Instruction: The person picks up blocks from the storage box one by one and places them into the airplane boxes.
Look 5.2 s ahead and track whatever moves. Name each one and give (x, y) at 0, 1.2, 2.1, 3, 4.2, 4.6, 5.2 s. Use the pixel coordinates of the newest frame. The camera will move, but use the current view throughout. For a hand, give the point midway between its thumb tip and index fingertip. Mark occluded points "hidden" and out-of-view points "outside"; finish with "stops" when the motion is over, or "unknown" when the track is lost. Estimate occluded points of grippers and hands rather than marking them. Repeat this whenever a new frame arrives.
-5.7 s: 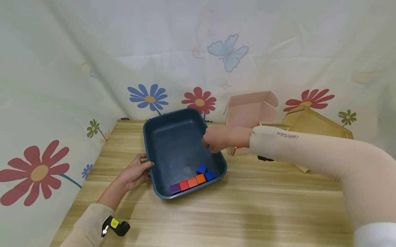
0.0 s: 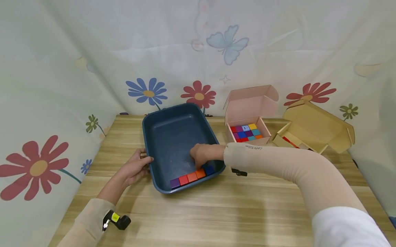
blue block: hidden hidden (236, 131) (298, 137) (296, 143) stops
right hand: (193, 165) (191, 156) (232, 137) (290, 130) (283, 139) (270, 128) (220, 137)

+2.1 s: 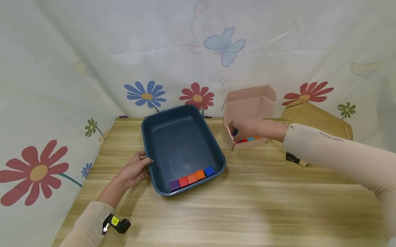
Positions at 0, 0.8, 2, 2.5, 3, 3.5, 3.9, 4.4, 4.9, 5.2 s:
blue block: (234, 132) (296, 136) (295, 142) stops
purple block: (174, 185) (174, 185) (174, 185) (174, 185) (174, 185) (174, 185) (173, 185) (171, 185) (179, 174) (184, 168)
right hand: (231, 138) (288, 130) (282, 139) (269, 128) (219, 138) (181, 168) (167, 184) (171, 186) (173, 182) (172, 180)

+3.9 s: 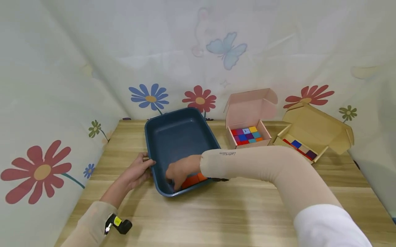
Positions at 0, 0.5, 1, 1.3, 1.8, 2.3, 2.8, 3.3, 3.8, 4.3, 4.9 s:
purple block: (175, 186) (173, 186) (181, 176) (186, 170) (194, 159) (220, 143) (252, 134) (280, 130) (289, 131) (289, 137) (289, 138)
right hand: (170, 185) (173, 187) (175, 183) (175, 181) (189, 160) (215, 146) (244, 138) (273, 135) (285, 135) stops

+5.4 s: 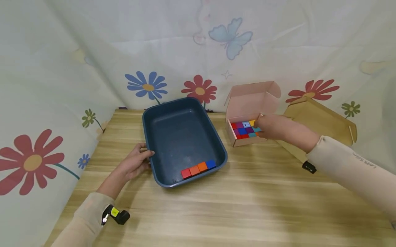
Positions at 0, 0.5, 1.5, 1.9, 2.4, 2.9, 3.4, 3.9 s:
red block: (186, 174) (186, 174) (183, 174) (183, 172) (183, 169) (182, 165) (199, 152) (214, 145)
right hand: (253, 132) (202, 146) (178, 175) (178, 175) (179, 175) (179, 167) (193, 155) (208, 148)

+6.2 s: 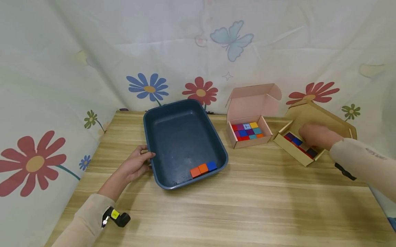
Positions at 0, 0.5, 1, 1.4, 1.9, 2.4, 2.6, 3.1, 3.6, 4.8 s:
coral orange block: (195, 172) (195, 172) (195, 172) (195, 172) (195, 172) (195, 172) (193, 171) (193, 172) (191, 168) (244, 143)

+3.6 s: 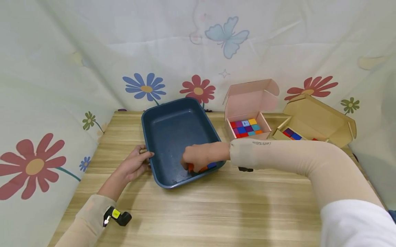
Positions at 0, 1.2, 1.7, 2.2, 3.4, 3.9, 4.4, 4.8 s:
coral orange block: (191, 167) (243, 140) (266, 130) (286, 126) hidden hidden hidden hidden
right hand: (187, 169) (235, 143) (257, 134) (276, 130) (296, 137) unknown

